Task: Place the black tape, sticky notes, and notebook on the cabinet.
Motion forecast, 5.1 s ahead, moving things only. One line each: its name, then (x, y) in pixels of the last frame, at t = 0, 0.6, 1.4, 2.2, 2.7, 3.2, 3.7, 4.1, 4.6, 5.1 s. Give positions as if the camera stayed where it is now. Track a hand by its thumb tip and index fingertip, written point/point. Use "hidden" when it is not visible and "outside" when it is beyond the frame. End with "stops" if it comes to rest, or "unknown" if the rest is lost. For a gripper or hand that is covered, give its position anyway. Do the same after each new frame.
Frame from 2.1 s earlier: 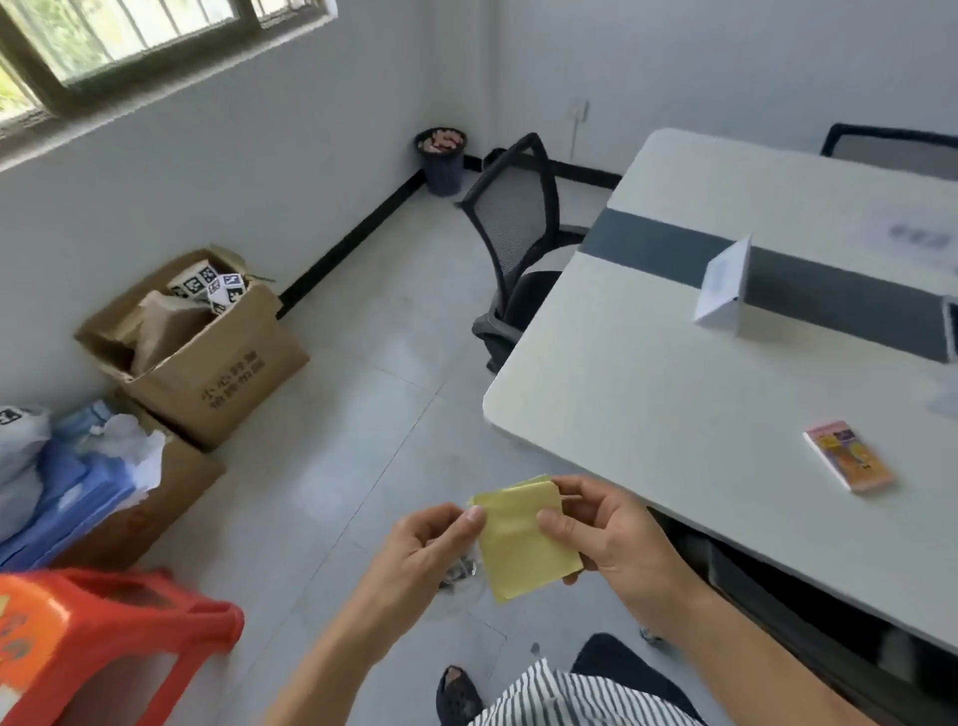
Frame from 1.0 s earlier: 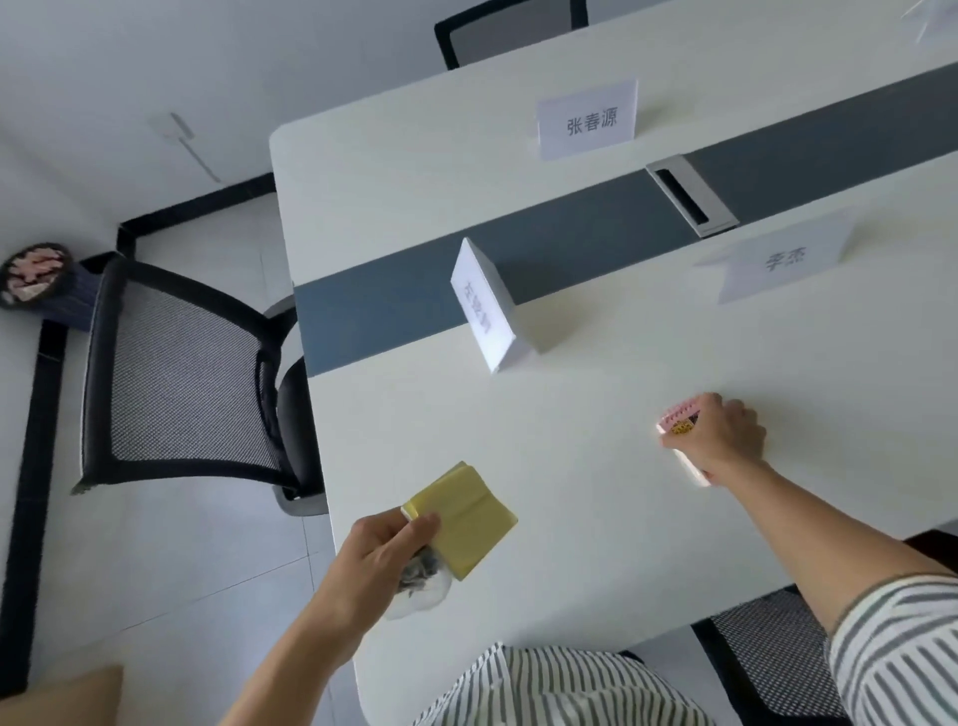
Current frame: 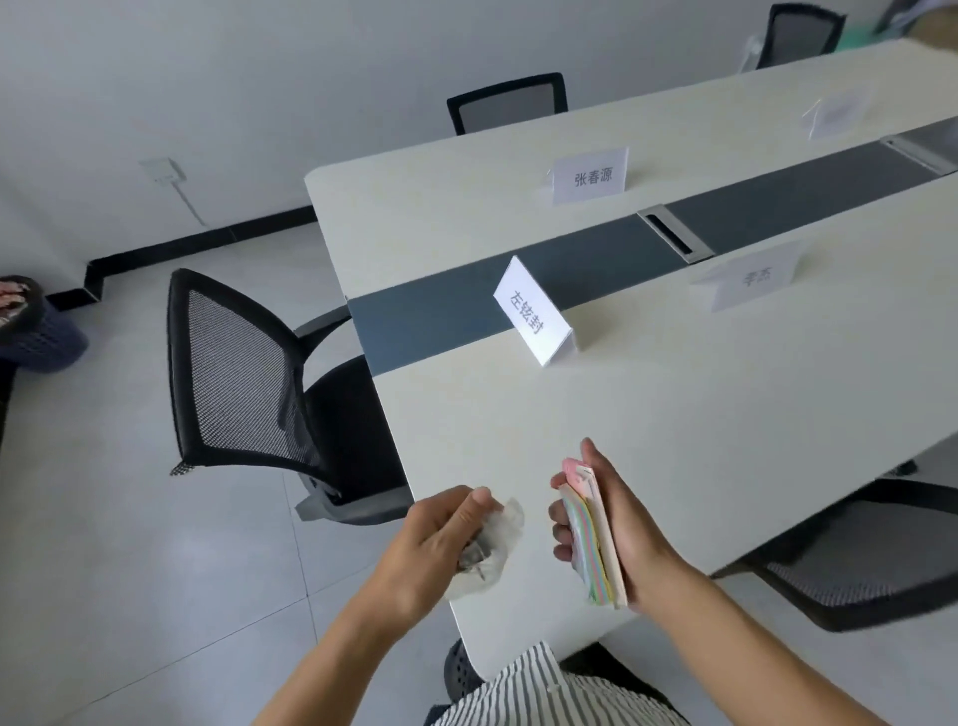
yellow sticky notes: (585, 545) outside outside outside outside outside outside outside outside outside
black tape in clear wrapper: (481, 551) outside outside outside outside outside outside outside outside outside
small pink spiral notebook: (600, 531) outside outside outside outside outside outside outside outside outside
left hand: (487, 486)/(500, 519) (724, 708)/outside outside outside outside outside outside outside outside outside
right hand: (574, 445)/(557, 496) outside outside outside outside outside outside outside outside outside

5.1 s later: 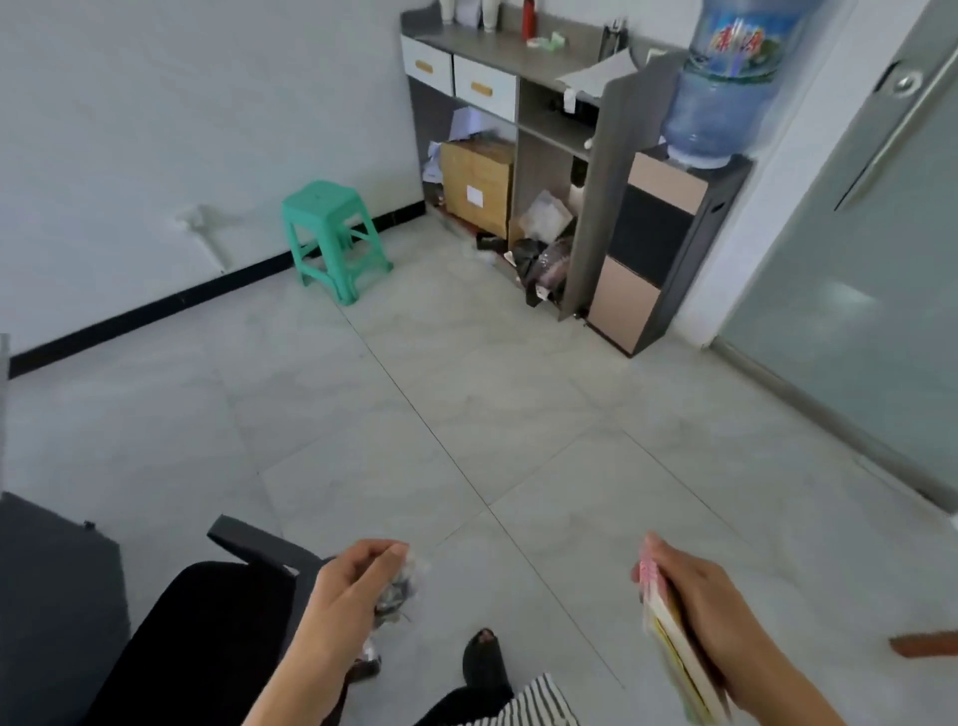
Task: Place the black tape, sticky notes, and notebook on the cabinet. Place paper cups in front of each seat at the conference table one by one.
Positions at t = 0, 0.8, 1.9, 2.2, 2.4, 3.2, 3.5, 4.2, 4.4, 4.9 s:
yellow sticky notes: (678, 662) (562, 207) (503, 80) (501, 39) (507, 33) hidden hidden (547, 44) stops
black tape in clear wrapper: (392, 597) (412, 219) (427, 85) (438, 61) (439, 60) (475, 33) (489, 28) (561, 39) (571, 43) (571, 45)
small pink spiral notebook: (683, 635) (567, 216) (511, 92) (507, 51) (514, 45) (551, 48) stops
left hand: (403, 549)/(413, 557) (414, 193)/(422, 198) (430, 71)/(433, 71) (441, 47)/(445, 49) (443, 48)/(446, 49) (480, 26)/(482, 23) (495, 16)/(496, 21) (527, 25)/(530, 30) (509, 32)/(508, 47) (492, 37)/(491, 53)
right hand: (635, 532)/(654, 600) (544, 167)/(552, 194) (500, 57)/(500, 80) (495, 19)/(500, 36) (506, 9)/(504, 37) (539, 42)/(550, 22) (538, 36)/(550, 35) (567, 31)/(574, 29) (574, 37)/(580, 36) (570, 38)/(579, 43)

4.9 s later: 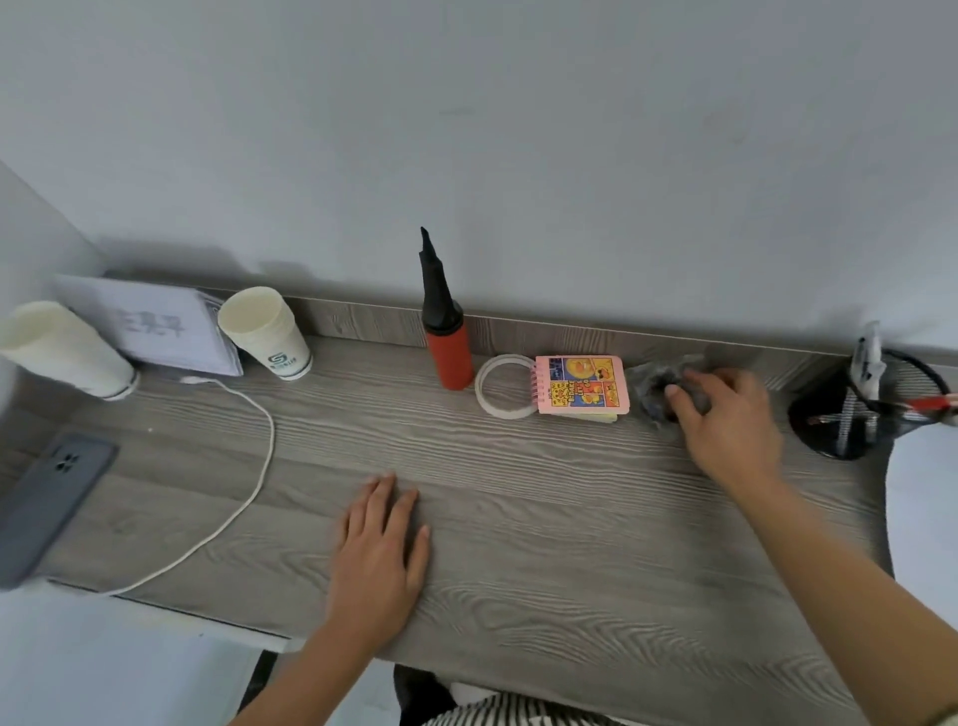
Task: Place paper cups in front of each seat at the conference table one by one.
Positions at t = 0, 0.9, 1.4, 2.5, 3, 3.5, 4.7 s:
stack of white paper cups: (266, 332) (278, 320) (297, 485) outside hidden hidden hidden
left hand: (428, 519)/(416, 509) (300, 339)/(269, 323) (283, 542)/(302, 433) outside unknown
right hand: (674, 391)/(687, 379) (376, 522)/(411, 494) (356, 572)/(373, 557) unknown

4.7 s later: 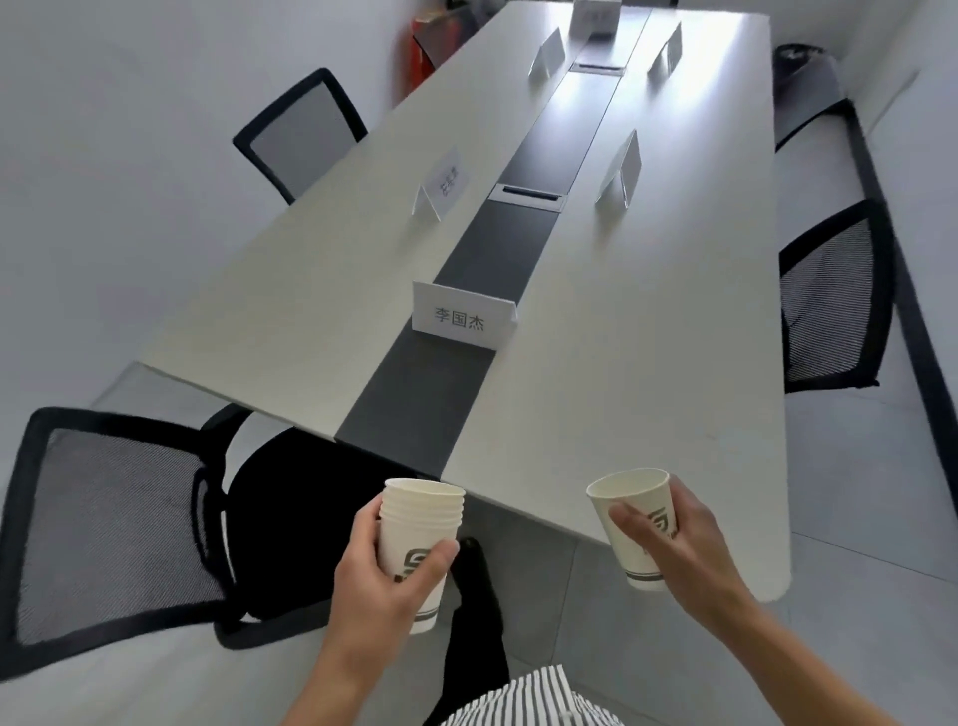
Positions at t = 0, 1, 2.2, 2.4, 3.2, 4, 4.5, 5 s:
stack of white paper cups: (418, 548) (407, 299) (625, 585) (728, 633) outside outside outside outside
white paper cup: (636, 525) (550, 297) stops
left hand: (457, 552)/(416, 498) (429, 303)/(411, 284) (601, 629)/(673, 565) (696, 671)/(776, 622) outside outside outside outside
right hand: (616, 514)/(622, 504) (529, 304)/(563, 293) (651, 608)/(666, 608) (753, 669)/(760, 669) outside outside outside outside

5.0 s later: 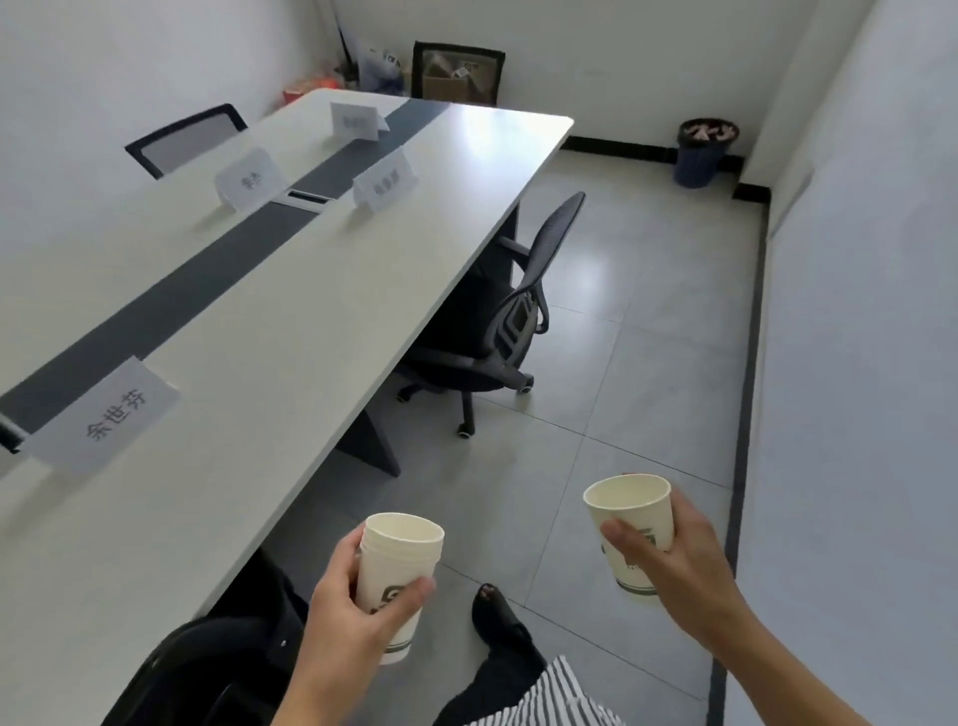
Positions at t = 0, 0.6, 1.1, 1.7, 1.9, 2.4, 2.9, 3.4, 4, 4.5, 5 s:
stack of white paper cups: (397, 578) (274, 332) (182, 329) (75, 351) (82, 346) (167, 300) (364, 282) (475, 208) (624, 142) (640, 95) (630, 26)
white paper cup: (633, 531) (450, 294) (264, 277) (198, 328) (195, 329) (188, 335) stops
white paper cup: hidden hidden hidden hidden hidden hidden hidden (496, 176) (740, 179) (747, 88) (711, 40)
left hand: (441, 595)/(394, 525) (298, 323)/(262, 315) (205, 311)/(162, 331) (95, 336)/(67, 353) (101, 332)/(75, 345) (195, 298)/(156, 290) (379, 302)/(363, 258) (487, 222)/(490, 191) (633, 158)/(634, 129) (656, 99)/(640, 92) (643, 30)/(628, 20)
right hand: (606, 537)/(617, 502) (420, 279)/(428, 277) (241, 269)/(243, 257) (179, 333)/(183, 308) (175, 337)/(176, 300) (192, 286)/(193, 288) (389, 289)/(390, 283) (489, 182)/(501, 186) (723, 162)/(731, 192) (744, 75)/(742, 94) (705, 31)/(704, 50)

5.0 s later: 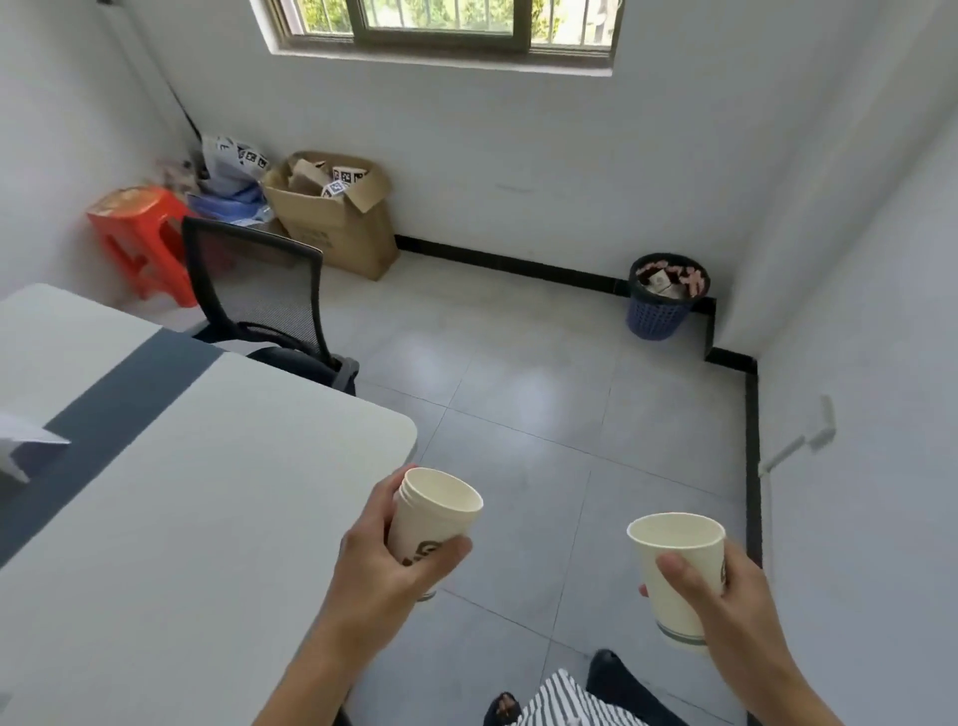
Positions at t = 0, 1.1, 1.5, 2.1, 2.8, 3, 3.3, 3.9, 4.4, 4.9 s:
stack of white paper cups: (431, 521) (107, 552) outside outside (66, 491) (169, 447) (337, 397) (472, 268) (445, 165) (406, 137)
white paper cup: (680, 575) (244, 381) (27, 495) (19, 546) (15, 545) (15, 545) (15, 545) hidden hidden hidden
white paper cup: hidden hidden hidden hidden hidden hidden (370, 375) (521, 220) (566, 176) (479, 95)
left hand: (465, 554)/(434, 475) (143, 524)/(61, 552) outside outside (112, 487)/(45, 467) (207, 455)/(153, 416) (374, 406)/(338, 361) (493, 278)/(471, 252) (461, 168)/(444, 155) (423, 132)/(394, 136)
right hand: (662, 570)/(661, 538) (227, 382)/(241, 394) (36, 518)/(32, 482) (35, 569)/(22, 530) (108, 466)/(121, 471) (191, 431)/(203, 434) (379, 371)/(386, 366) (516, 224)/(524, 225) (548, 169)/(557, 187) (472, 89)/(472, 104)

